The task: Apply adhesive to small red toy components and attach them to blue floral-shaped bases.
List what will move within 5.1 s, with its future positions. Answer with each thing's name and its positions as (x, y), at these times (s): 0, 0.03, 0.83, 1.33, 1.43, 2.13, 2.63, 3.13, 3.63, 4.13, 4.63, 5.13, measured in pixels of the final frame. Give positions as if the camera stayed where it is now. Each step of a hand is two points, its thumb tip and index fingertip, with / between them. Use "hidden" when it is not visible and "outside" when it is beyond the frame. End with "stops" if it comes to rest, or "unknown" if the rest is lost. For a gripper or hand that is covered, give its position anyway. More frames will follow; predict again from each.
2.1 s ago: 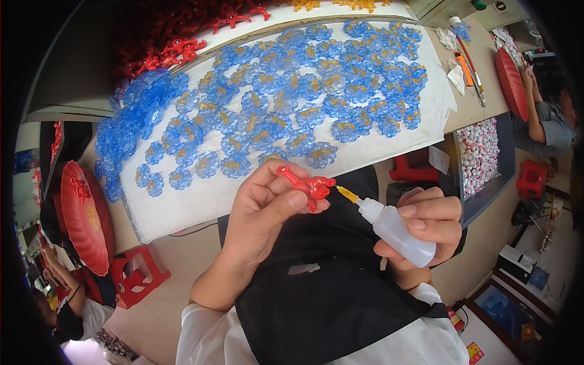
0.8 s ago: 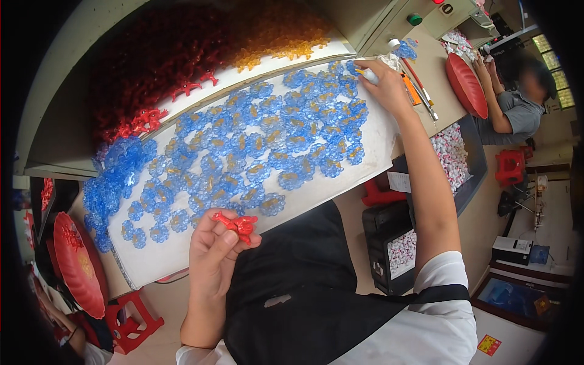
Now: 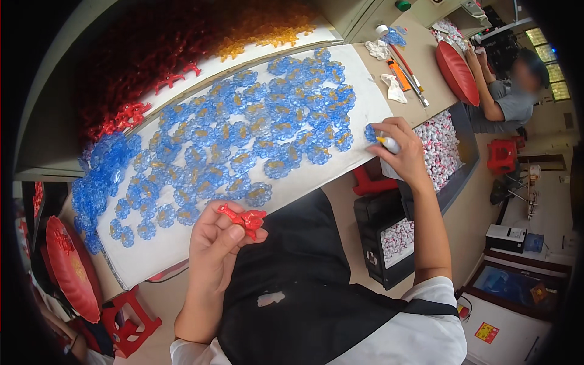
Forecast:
glue bottle with yellow nozzle: (390, 144) (389, 148) (363, 231) (351, 239) (350, 240) (357, 255) (357, 259) (354, 247) (343, 238) (340, 228) (340, 226) (334, 224)
small red toy figure: (246, 219) (247, 220) (275, 233) (280, 241) (281, 242) (285, 245) (291, 242) (289, 232) (277, 223) (275, 217) (272, 206) (269, 214)
blue flower-shaped base: (372, 133) (370, 135) (317, 239) (301, 250) (300, 251) (302, 262) (304, 266) (305, 255) (292, 248) (290, 242) (285, 233) (280, 243)
left hand: (235, 223)/(236, 206) (237, 223)/(236, 207) (266, 243)/(267, 223) (273, 249)/(277, 231) (274, 249)/(277, 230) (279, 247)/(287, 233) (287, 243)/(297, 234) (290, 240)/(295, 225) (288, 240)/(289, 218) (287, 235)/(290, 218) (283, 224)/(287, 210) (280, 231)/(285, 219)
right hand: (375, 141)/(378, 125) (375, 147)/(377, 129) (326, 230)/(323, 219) (314, 238)/(306, 231) (314, 239)/(307, 231) (320, 251)/(308, 243) (330, 252)/(315, 246) (327, 244)/(311, 237) (314, 238)/(299, 230) (311, 230)/(296, 223) (310, 222)/(295, 215) (303, 229)/(291, 222)

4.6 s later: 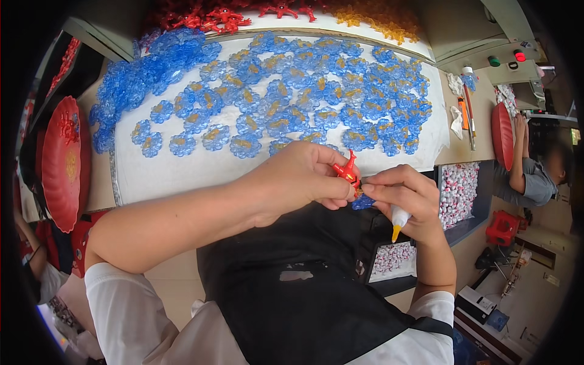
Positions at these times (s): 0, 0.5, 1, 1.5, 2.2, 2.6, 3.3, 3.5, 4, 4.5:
glue bottle with yellow nozzle: (400, 215) (399, 210) (405, 209) hidden hidden (403, 197) (404, 209) (398, 211) (408, 191) (405, 188)
small red toy figure: (347, 172) (342, 178) (351, 172) (341, 158) (334, 150) (344, 147) (338, 158) (338, 159) (350, 149) (349, 152)
blue flower-shaped base: (362, 201) (360, 208) (367, 203) (358, 187) (350, 184) (358, 183) (355, 197) (355, 195) (366, 183) (365, 185)
left hand: (356, 193)/(356, 182) (352, 198)/(351, 189) (359, 194)/(357, 185) (347, 177)/(350, 170) (339, 176)/(343, 164) (349, 172)/(351, 165) (349, 182)/(354, 164) (351, 181)/(353, 163) (352, 160)/(355, 158) (353, 163)/(354, 165)
right hand: (369, 202)/(366, 189) (363, 206)/(361, 194) (369, 202)/(366, 189) (369, 186)/(363, 180) (364, 186)/(355, 175) (373, 187)/(366, 175) (366, 193)/(362, 179) (364, 192)/(360, 179) (368, 181)/(368, 167) (368, 181)/(368, 169)

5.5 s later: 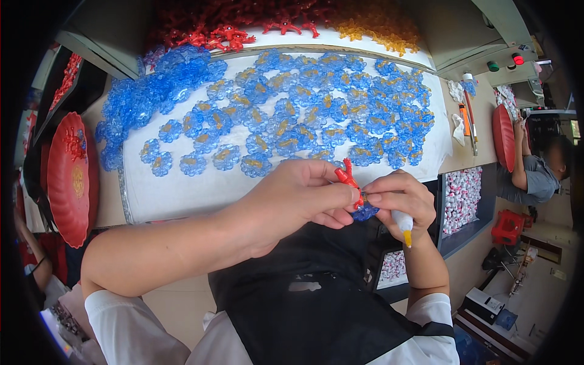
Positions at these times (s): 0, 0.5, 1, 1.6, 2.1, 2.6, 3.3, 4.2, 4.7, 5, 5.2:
glue bottle with yellow nozzle: (402, 219) (403, 212) (397, 234) (383, 240) (383, 243) (345, 220) (383, 209) (399, 216) (405, 226) stops
small red toy figure: (349, 181) (345, 184) (344, 190) (337, 195) (336, 200) (274, 175) (74, 137) hidden hidden hidden hidden
blue flower-shaped base: (365, 212) (366, 213) (357, 219) (348, 223) (346, 228) (295, 197) hidden hidden hidden hidden hidden
left hand: (357, 191)/(355, 192) (359, 194)/(353, 198) (348, 208)/(352, 192) (340, 213)/(345, 191) (340, 221)/(349, 199) (276, 195)/(284, 166) (75, 144)/(70, 133) (186, 159)/(181, 133) (224, 130)/(225, 105) (258, 82)/(262, 67) (275, 32)/(266, 21)
right hand: (366, 207)/(370, 197) (366, 209)/(369, 198) (364, 220)/(365, 205) (356, 224)/(355, 211) (358, 226)/(355, 214) (316, 197)/(313, 184) (354, 196)/(362, 186) (375, 205)/(383, 196) (384, 213)/(394, 207) (386, 217)/(397, 208) (385, 219)/(397, 207)

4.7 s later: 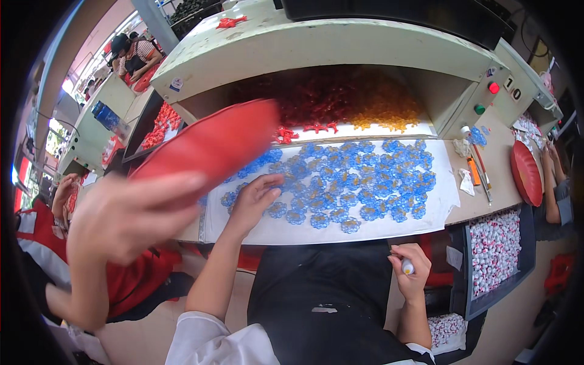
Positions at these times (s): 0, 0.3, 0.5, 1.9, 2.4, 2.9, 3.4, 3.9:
glue bottle with yellow nozzle: (407, 266) (411, 269) (411, 269) (391, 266) (381, 269) (382, 269) (385, 269) (405, 262)
small red toy figure: (317, 127) (317, 127) hidden (337, 234) (340, 237) (340, 238) (340, 237) (335, 234)
left hand: (278, 192)/(280, 178) (300, 165)/(303, 155) (312, 130)/(306, 121) (331, 240)/(336, 225) (333, 246)/(340, 230) (334, 242)/(339, 228) (334, 238)/(341, 227) (326, 233)/(335, 225)
right hand: (389, 257)/(395, 250) (392, 261)/(399, 252) (392, 263)/(400, 251) (369, 283)/(400, 259) (357, 285)/(385, 261) (359, 286)/(388, 261) (358, 284)/(388, 259) (385, 269)/(415, 254)

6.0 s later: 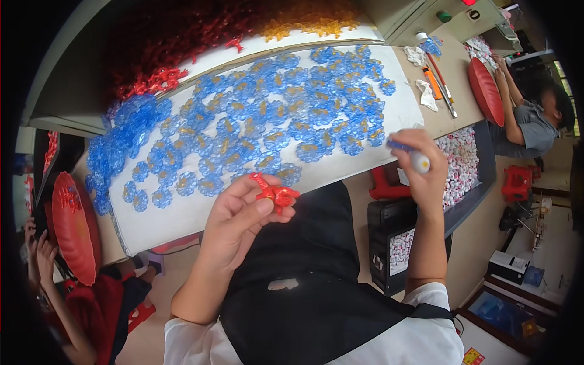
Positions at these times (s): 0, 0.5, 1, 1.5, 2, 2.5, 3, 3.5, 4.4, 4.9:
glue bottle with yellow nozzle: (419, 162) (342, 209) (355, 221) (361, 230) (361, 238) (361, 236) (365, 245) (368, 242) (369, 252) (362, 254)
small red toy figure: (276, 194) (280, 209) (283, 215) (290, 218) (294, 220) (295, 222) (297, 225) (300, 226) (306, 230) (308, 224)
blue flower-shaped base: (398, 146) (314, 202) (320, 217) (320, 224) (319, 229) (321, 229) (322, 237) (325, 240) (326, 248) (325, 245)
left hand: (266, 202)/(276, 182) (268, 215)/(278, 193) (272, 221)/(281, 202) (279, 225)/(283, 212) (284, 227)/(292, 208) (286, 229)/(290, 209) (291, 232)/(297, 213) (295, 233)/(303, 217) (300, 231)/(310, 221) (305, 225)/(314, 219)
right hand: (398, 148)/(399, 133) (310, 209)/(306, 196) (317, 221)/(318, 207) (320, 228)/(322, 209) (322, 230)/(318, 216) (321, 231)/(318, 214) (330, 236)/(316, 223) (333, 238)/(323, 227) (338, 244)/(330, 235) (345, 238)/(332, 231)

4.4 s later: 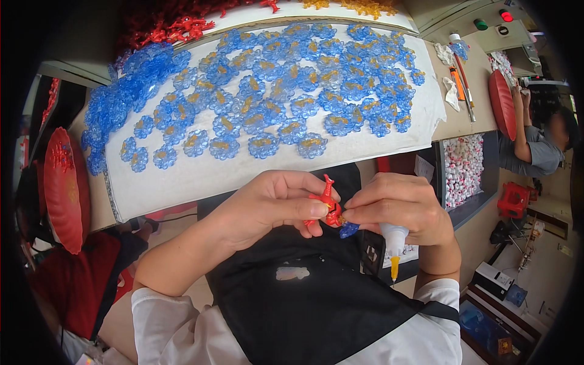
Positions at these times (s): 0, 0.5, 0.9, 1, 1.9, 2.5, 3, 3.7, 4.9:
glue bottle with yellow nozzle: (394, 237) (383, 239) (381, 234) (385, 225) (383, 221) (383, 221) (379, 208) (399, 193) (386, 191)
small red toy figure: (328, 207) (329, 201) (332, 192) (331, 185) (327, 176) (326, 174) (326, 162) (52, 173) (58, 163)
blue flower-shaped base: (349, 229) (346, 226) (346, 218) (347, 212) (343, 205) (343, 203) (340, 191) (60, 169) hidden
left hand: (324, 208)/(331, 199) (328, 201)/(334, 197) (332, 195)/(335, 189) (335, 199)/(336, 183) (335, 195)/(336, 178) (335, 193)/(337, 176) (328, 189)/(333, 169) (57, 176)/(50, 172) (63, 162)/(58, 161)
right hand: (360, 226)/(357, 215) (366, 220)/(356, 211) (362, 214)/(356, 204) (360, 209)/(356, 199) (353, 207)/(351, 191) (353, 205)/(352, 190) (347, 194)/(343, 179) (379, 170)/(382, 161) (366, 172)/(367, 163)

